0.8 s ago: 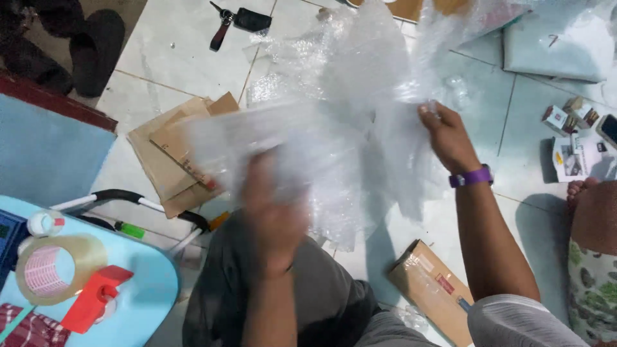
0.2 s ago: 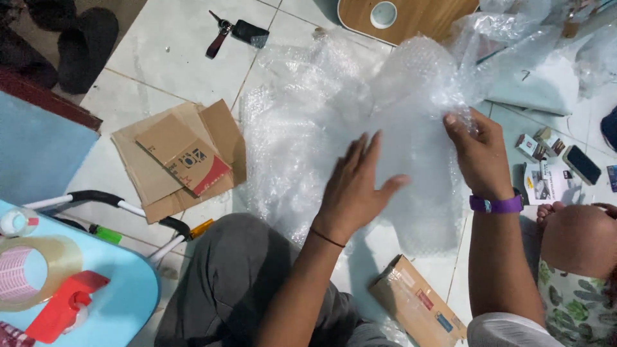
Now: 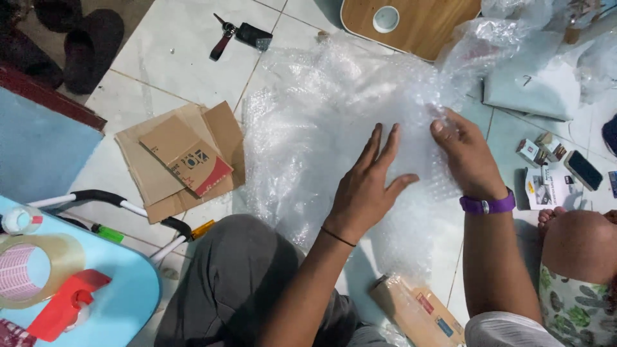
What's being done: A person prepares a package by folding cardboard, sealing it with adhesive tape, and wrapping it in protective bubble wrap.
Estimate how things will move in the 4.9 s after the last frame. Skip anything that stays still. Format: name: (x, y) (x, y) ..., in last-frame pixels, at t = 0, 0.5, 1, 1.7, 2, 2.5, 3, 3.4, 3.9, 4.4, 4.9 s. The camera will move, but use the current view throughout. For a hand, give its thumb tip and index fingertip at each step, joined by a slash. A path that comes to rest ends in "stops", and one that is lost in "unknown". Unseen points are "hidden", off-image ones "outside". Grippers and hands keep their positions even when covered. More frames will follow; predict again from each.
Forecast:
small clear bubble wrap sheet: (410, 173) (383, 158) (306, 143) (200, 242) (188, 274) (222, 289) outside outside outside outside outside
large clear bubble wrap sheet: (395, 106) (371, 108) (402, 158) (401, 150) (379, 162) stops
left hand: (414, 177)/(396, 124) (403, 170)/(383, 157) (233, 164)/(246, 145) (97, 278)/(106, 256) (59, 331)/(69, 293) outside outside outside outside outside outside
right hand: (436, 127)/(430, 114) (396, 160)/(397, 126) (439, 135)/(440, 119) (318, 203)/(320, 145) (312, 182)/(290, 166) (387, 171)/(352, 155) (145, 322)/(129, 290) outside/(251, 302) outside outside outside

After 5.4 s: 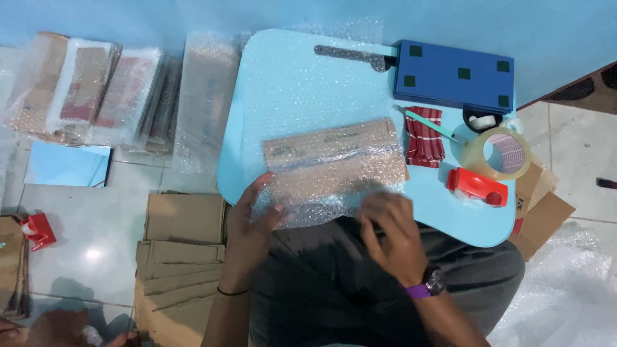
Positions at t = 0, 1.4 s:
small clear bubble wrap sheet: (318, 125) (311, 110)
taped flat cardboard package: (335, 162) (338, 186)
left hand: (282, 202)/(274, 172) (281, 218)/(269, 191)
right hand: (359, 219)/(354, 204) (354, 213)/(329, 186)

